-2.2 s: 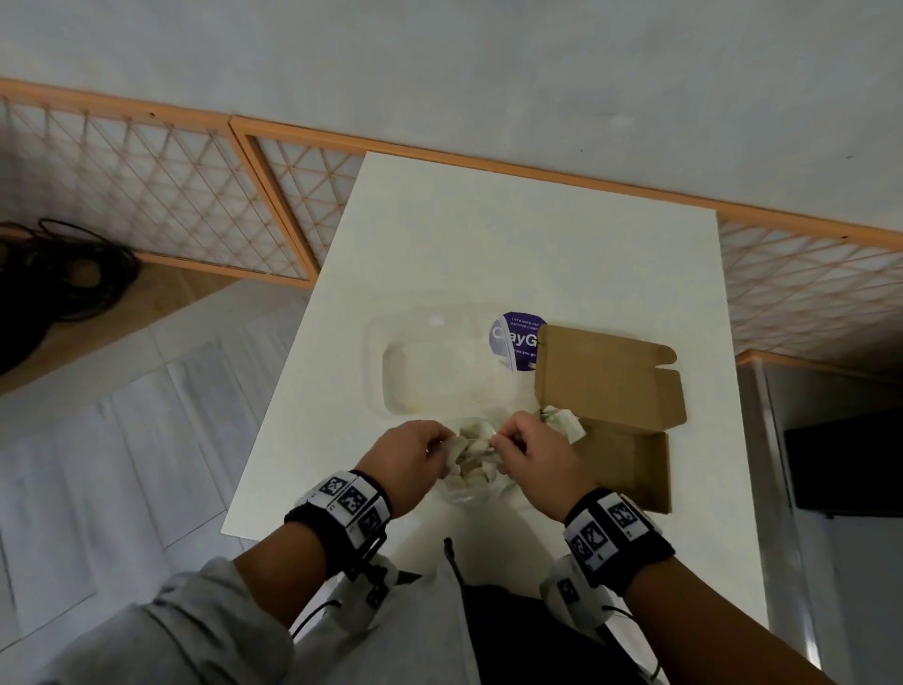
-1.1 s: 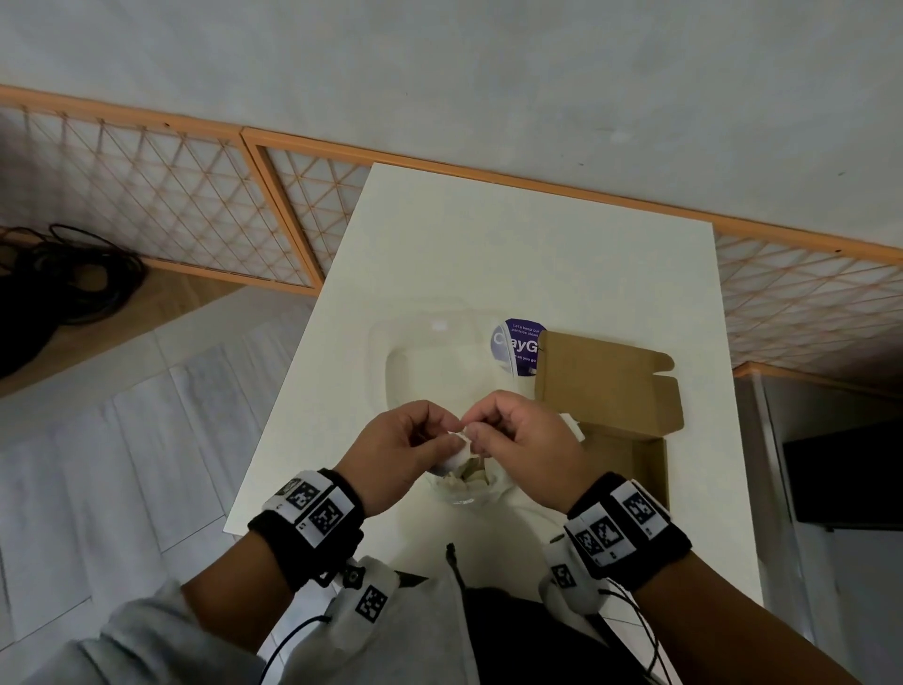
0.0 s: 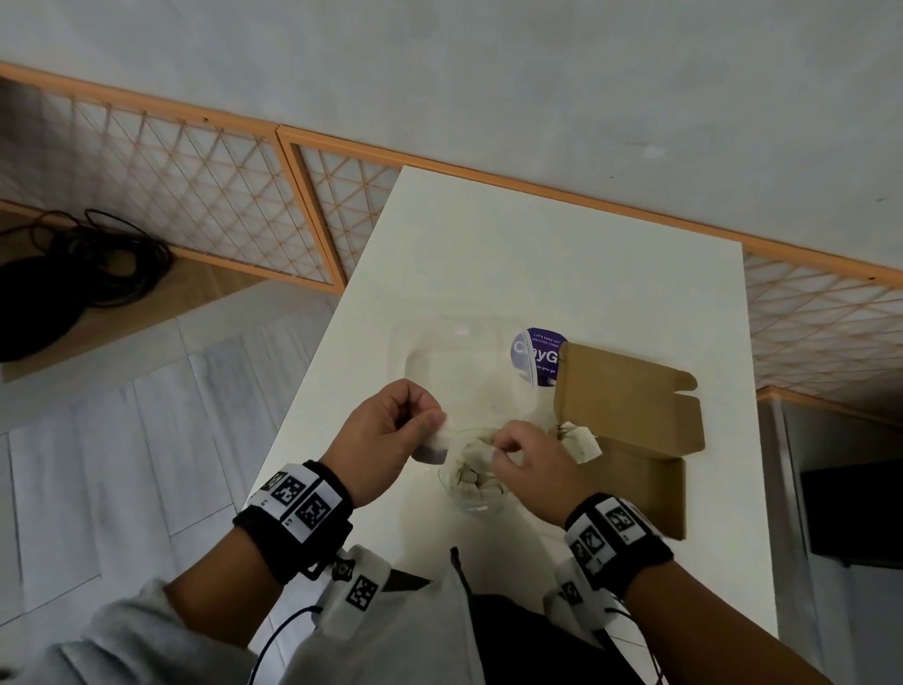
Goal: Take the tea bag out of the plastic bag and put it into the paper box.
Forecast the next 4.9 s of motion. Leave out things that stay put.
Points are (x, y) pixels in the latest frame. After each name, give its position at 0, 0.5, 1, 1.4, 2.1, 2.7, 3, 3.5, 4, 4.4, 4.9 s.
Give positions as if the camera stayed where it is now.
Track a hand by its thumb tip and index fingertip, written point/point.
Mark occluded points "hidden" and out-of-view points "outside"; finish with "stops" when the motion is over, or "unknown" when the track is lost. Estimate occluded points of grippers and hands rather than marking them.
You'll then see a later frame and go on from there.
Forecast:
white tea bag: (432, 449) (461, 453) (494, 460) (500, 454) (604, 488) (569, 447) (567, 449) (571, 455) stops
white tea bag: hidden hidden hidden hidden hidden hidden hidden hidden (480, 444) (468, 423) (427, 445)
left hand: (433, 415)/(430, 421) (462, 420)/(462, 425) (502, 430)/(500, 434) (510, 437)/(503, 429) (471, 462)/(464, 464) (457, 475)/(452, 476) (462, 473)/(459, 474) (458, 470)/(459, 471) (493, 460)/(489, 431) (472, 424)/(468, 437) (434, 441)/(425, 453)
right hand: (496, 454)/(499, 460) (519, 420)/(516, 435) (514, 435)/(503, 449) (501, 454)/(500, 447) (612, 481)/(616, 491) (567, 441)/(563, 437) (568, 449)/(572, 437) (482, 444)/(489, 441) (488, 442)/(495, 451) (501, 432)/(498, 434) (490, 456)/(486, 454)

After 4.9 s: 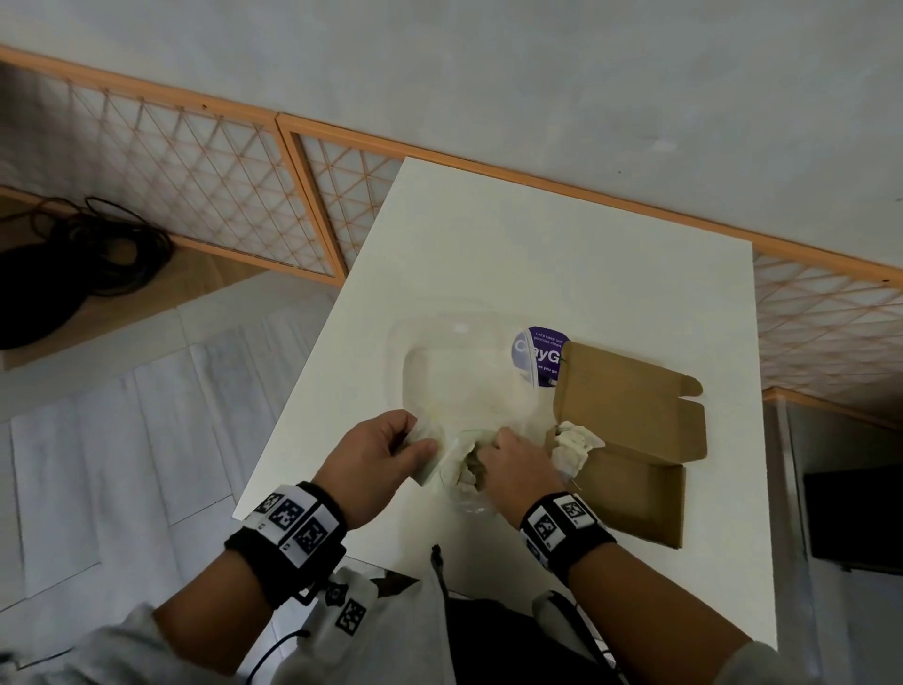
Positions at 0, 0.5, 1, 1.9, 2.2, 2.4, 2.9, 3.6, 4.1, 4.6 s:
white tea bag: (422, 449) (439, 455) (491, 481) (512, 484) (517, 496) (518, 489) (513, 472) (505, 432) (505, 448) (501, 434)
left hand: (429, 445)/(420, 458) (443, 452)/(427, 462) (499, 502)/(491, 495) (517, 494)/(510, 495) (519, 511)/(523, 509) (516, 502)/(516, 499) (508, 485)/(498, 479) (510, 433)/(503, 422) (509, 445)/(503, 445) (510, 424)/(495, 417)
right hand: (488, 459)/(483, 456) (503, 457)/(515, 463) (510, 459)/(513, 462) (591, 390)/(584, 400) (592, 388)/(586, 398) (575, 402)/(573, 402) (530, 443)/(528, 429) (541, 422)/(519, 432) (546, 419)/(536, 417) (531, 412)/(513, 411)

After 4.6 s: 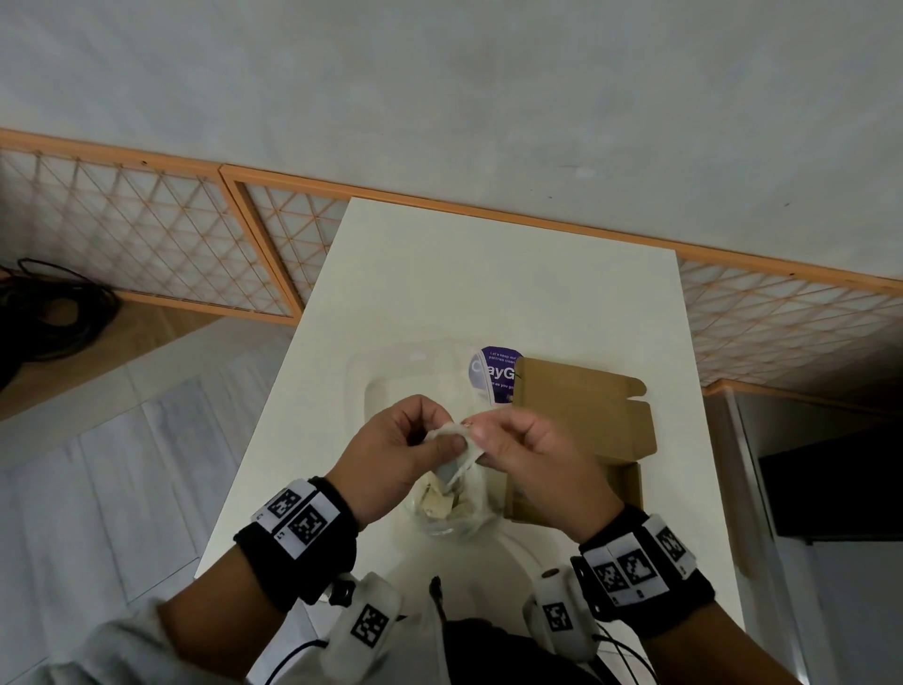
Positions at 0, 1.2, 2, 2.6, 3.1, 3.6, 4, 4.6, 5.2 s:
white tea bag: (453, 452) (536, 494) (530, 484) hidden hidden hidden hidden hidden hidden
white tea bag: hidden hidden hidden (469, 460) (496, 465) (531, 476) (527, 464) (477, 453) (495, 464)
left hand: (461, 441)/(447, 436) (426, 496)/(413, 490) (428, 492)/(447, 472) (464, 447)/(474, 444) (436, 494)/(446, 479) (441, 493)/(443, 492) (433, 471)/(440, 479) (461, 461)/(471, 471) (460, 435)/(466, 437)
right hand: (477, 427)/(462, 428) (540, 496)/(548, 504) (535, 488)/(546, 480) (478, 471)/(475, 464) (497, 476)/(502, 479) (530, 488)/(530, 490) (528, 470)/(525, 463) (485, 455)/(484, 470) (508, 462)/(528, 481)

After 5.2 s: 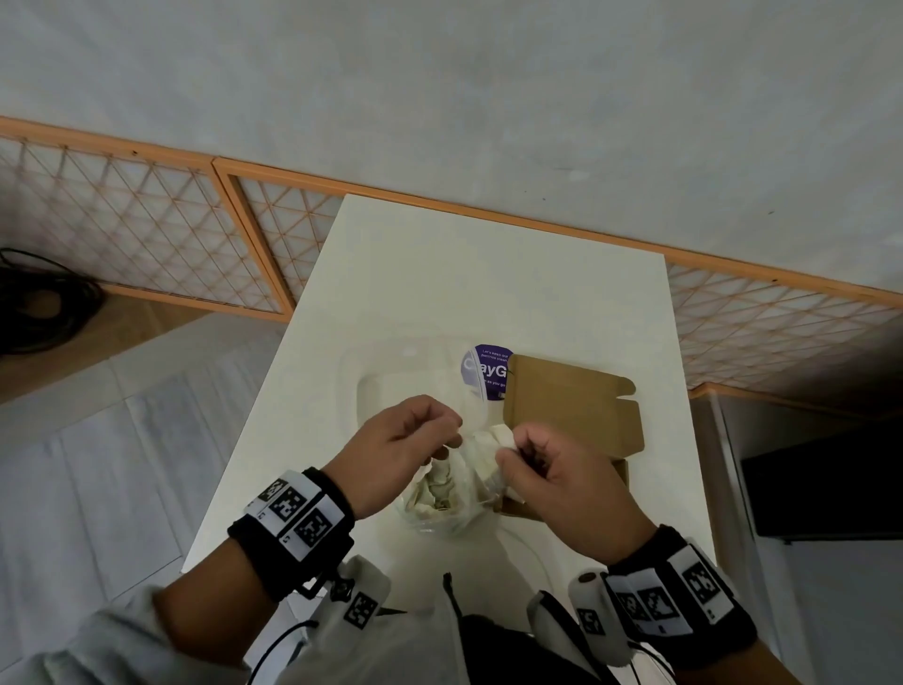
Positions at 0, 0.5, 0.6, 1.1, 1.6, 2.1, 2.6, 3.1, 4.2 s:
white tea bag: (488, 456) (490, 464) (493, 465) (505, 460) (495, 457) (489, 455) (514, 467) (555, 485) (520, 488)
left hand: (455, 426)/(461, 429) (460, 453)/(475, 455) (447, 441)/(466, 445) (434, 410)/(440, 390) (497, 439)/(484, 426) (493, 433)/(487, 438) (515, 461)/(518, 418) (504, 475)/(498, 459) (438, 485)/(433, 487)
right hand: (501, 454)/(520, 473) (503, 466)/(511, 480) (507, 466)/(516, 480) (518, 460)/(513, 473) (500, 444)/(488, 463) (496, 448)/(474, 457) (496, 482)/(496, 410) (556, 489)/(557, 497) (521, 479)/(532, 470)

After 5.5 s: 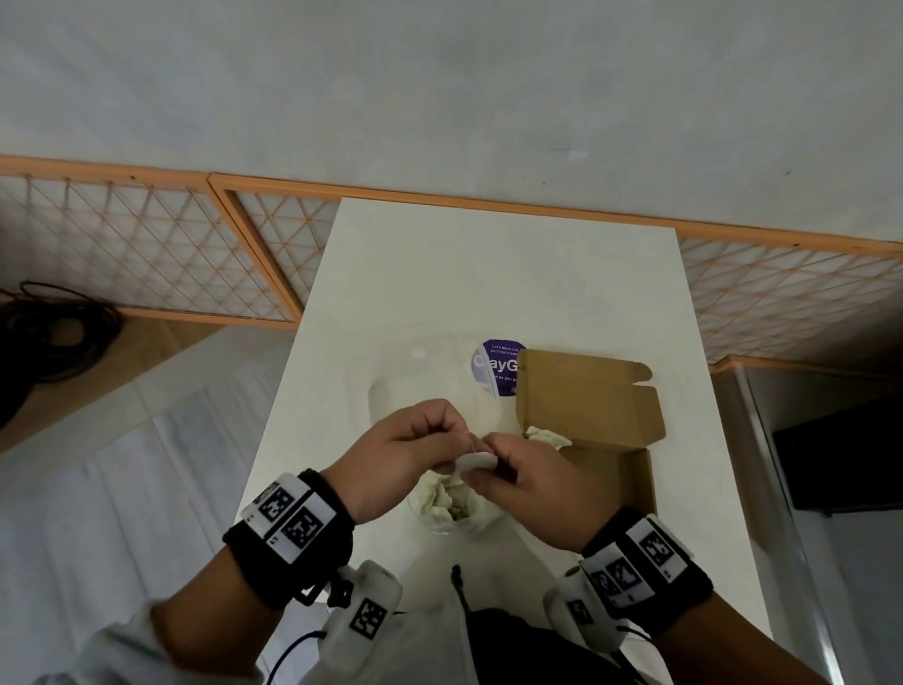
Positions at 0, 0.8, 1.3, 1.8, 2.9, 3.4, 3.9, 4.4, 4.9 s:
white tea bag: (476, 462) (497, 472) (503, 456) (592, 363) (544, 466) (540, 444) (520, 458) (533, 449) (500, 412)
left hand: (464, 442)/(461, 455) (485, 384)/(482, 403) (482, 366)/(480, 382) (489, 398)/(488, 413) (521, 389)/(526, 405) (505, 357)/(509, 378) (449, 335)/(448, 312) (522, 436)/(532, 430) (482, 413)/(461, 408)
right hand: (465, 466)/(474, 475) (505, 475)/(510, 479) (511, 459)/(508, 466) (591, 374)/(587, 354) (502, 477)/(493, 433) (546, 450)/(518, 465) (524, 466)/(519, 491) (529, 450)/(514, 466) (543, 455)/(528, 446)

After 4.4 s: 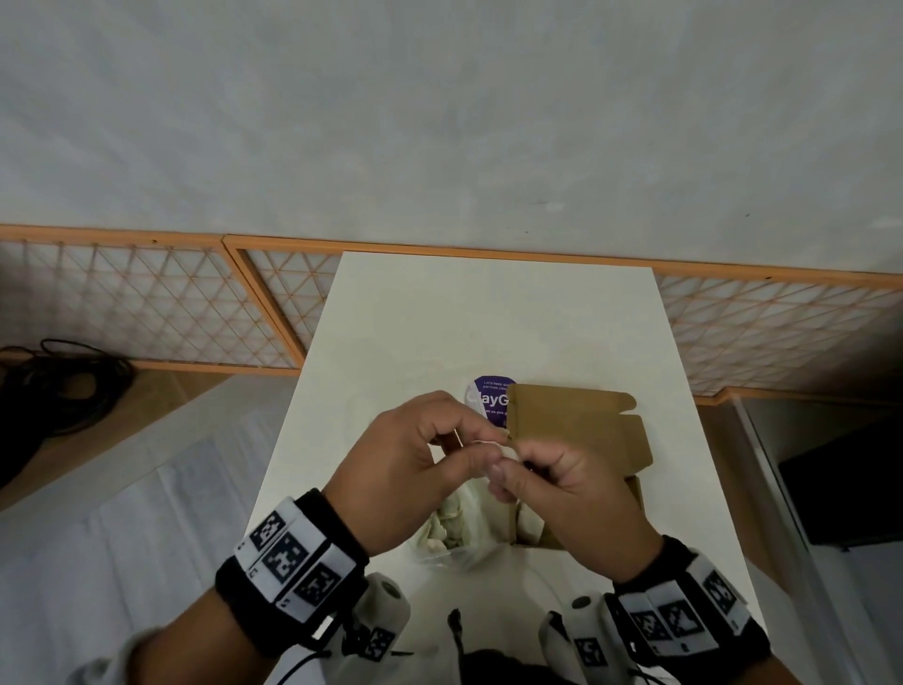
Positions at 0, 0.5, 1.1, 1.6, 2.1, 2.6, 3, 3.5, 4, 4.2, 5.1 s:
white tea bag: (499, 459) (461, 421) (482, 479) (506, 468) (584, 481) (568, 487) (558, 481) (558, 478) hidden hidden hidden
white tea bag: hidden hidden hidden hidden hidden hidden hidden hidden (467, 505) (461, 494) (492, 483)
left hand: (492, 450)/(500, 444) (448, 423)/(433, 423) (484, 459)/(465, 459) (505, 470)/(502, 454) (465, 500)/(460, 503) (452, 535)/(447, 529) (452, 529)/(451, 537) (440, 541)/(449, 538) (455, 489)/(452, 490) (452, 481)/(445, 485) (458, 493)/(475, 454)
right hand: (500, 463)/(489, 480) (525, 477)/(511, 469) (501, 472)/(514, 459) (501, 477)/(497, 486) (587, 488)/(582, 490) (569, 490)/(582, 509) (557, 492)/(560, 504) (568, 493)/(581, 484) (495, 504)/(480, 468) (469, 496)/(461, 479) (495, 478)/(492, 485)

